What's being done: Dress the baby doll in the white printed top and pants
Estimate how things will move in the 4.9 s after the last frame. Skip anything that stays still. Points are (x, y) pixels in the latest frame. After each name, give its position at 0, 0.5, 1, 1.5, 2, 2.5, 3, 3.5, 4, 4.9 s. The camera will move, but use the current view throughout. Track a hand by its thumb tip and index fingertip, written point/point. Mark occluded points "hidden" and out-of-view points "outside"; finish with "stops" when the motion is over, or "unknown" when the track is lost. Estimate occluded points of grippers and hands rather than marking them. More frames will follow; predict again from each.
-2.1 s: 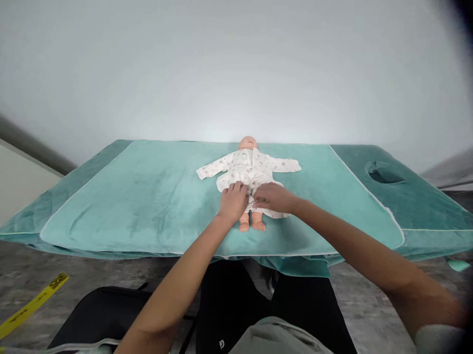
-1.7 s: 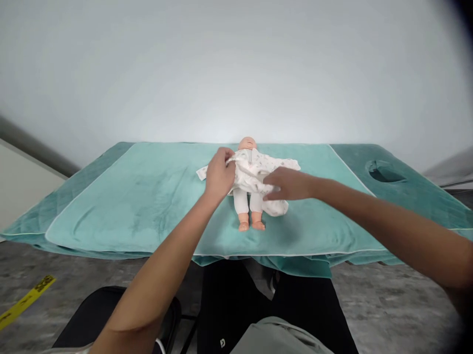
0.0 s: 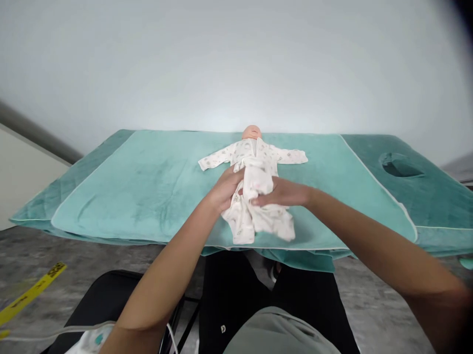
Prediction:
white printed baby pants: (256, 204) (248, 202) (250, 237) (259, 224) (261, 223) (262, 207) (265, 201) (260, 191) (249, 187) (242, 188)
left hand: (255, 168)/(256, 177) (249, 172)/(253, 174) (267, 207)/(264, 207) (255, 213)/(257, 211) (262, 211)/(265, 205) (264, 183)/(263, 183) (278, 177)/(278, 172) (252, 151)/(256, 159) (236, 166)/(236, 156) (241, 173)/(243, 169)
right hand: (255, 199)/(247, 190) (257, 214)/(248, 206) (260, 232)/(249, 226) (269, 213)/(268, 213) (274, 212)/(272, 210) (277, 188)/(275, 185) (277, 173)/(273, 171) (274, 170)/(274, 170) (277, 164)/(271, 167) (244, 170)/(246, 168)

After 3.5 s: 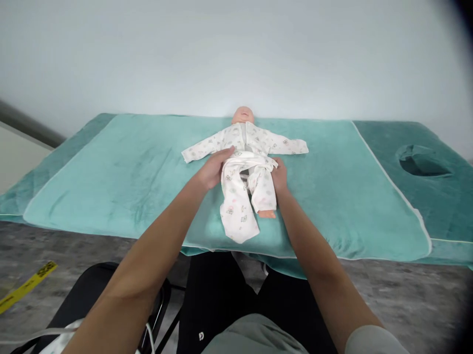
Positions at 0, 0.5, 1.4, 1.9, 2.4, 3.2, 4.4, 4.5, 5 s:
white printed baby pants: (247, 192) (239, 189) (234, 191) (234, 191) (238, 190) (236, 191) (237, 218) (239, 219) (241, 220)
baby doll: (245, 149) (245, 149) (245, 149) (245, 149) (245, 149) (245, 149) (235, 161) (234, 160) (227, 163)
left hand: (234, 145)/(239, 154) (219, 161)/(220, 149) (220, 172)/(226, 166) (218, 162)/(218, 157) (224, 173)/(234, 166) (212, 158)/(229, 161) (211, 220)/(219, 213) (215, 220)/(221, 213) (219, 222)/(223, 213)
right hand: (266, 166)/(266, 165) (267, 160)/(262, 163) (223, 168)/(228, 165) (225, 179)/(225, 171) (227, 166)/(228, 164) (219, 173)/(223, 169) (234, 207)/(237, 200) (234, 208)/(238, 201) (232, 210)/(235, 205)

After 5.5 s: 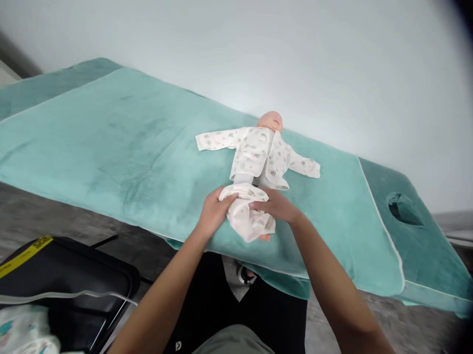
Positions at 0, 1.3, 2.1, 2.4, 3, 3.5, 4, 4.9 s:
white printed baby pants: (248, 211) (250, 206) (250, 206) (249, 210) (249, 210) (252, 198) stops
white printed baby top: (261, 155) (255, 155) (227, 140) stops
left hand: (239, 191)/(236, 194) (209, 158)/(207, 154) (245, 178)/(244, 179) (253, 188)/(257, 185) (250, 177)/(251, 179) (256, 154)/(256, 150) (247, 145)/(245, 148) (242, 160)/(243, 155)
right hand: (248, 203)/(248, 199) (315, 186)/(317, 189) (261, 186)/(269, 192) (265, 190)/(274, 191) (267, 195)/(275, 195) (275, 162)/(272, 159) (274, 150)/(279, 154) (281, 161)/(283, 165)

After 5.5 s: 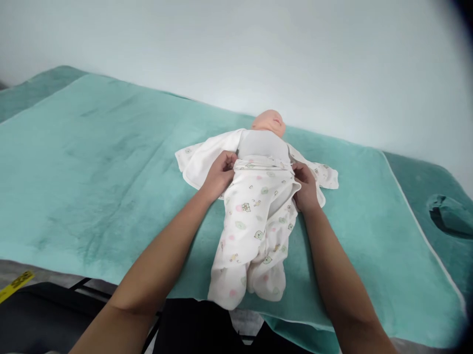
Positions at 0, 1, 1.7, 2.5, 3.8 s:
white printed baby pants: (256, 226) (252, 220) stops
left hand: (235, 173)/(237, 164) (238, 145)/(240, 151) (232, 148)/(234, 151) unknown
right hand: (289, 175)/(291, 170) (279, 156)/(280, 161) (276, 145)/(279, 149) (283, 176)/(285, 173) unknown

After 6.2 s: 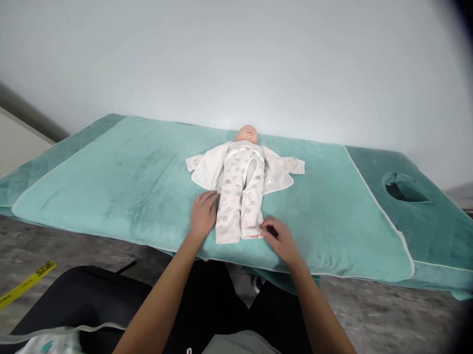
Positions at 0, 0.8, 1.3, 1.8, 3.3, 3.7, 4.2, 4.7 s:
left hand: (214, 204)/(220, 196) (218, 251)/(221, 256) (228, 156)/(233, 151) (244, 145)/(242, 144) (226, 195)/(225, 196) (200, 175)/(201, 170) stops
right hand: (259, 232)/(260, 228) (259, 257)/(258, 257) (265, 184)/(262, 187) (267, 182)/(264, 186) (260, 199)/(259, 199) (281, 188)/(283, 182) (270, 160)/(271, 160) unknown

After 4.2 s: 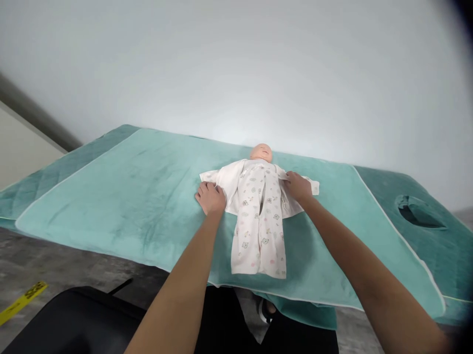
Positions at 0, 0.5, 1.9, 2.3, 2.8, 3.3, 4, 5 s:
white printed baby top: (232, 181) (227, 181) (282, 180) (275, 178) (261, 171) (264, 169) stops

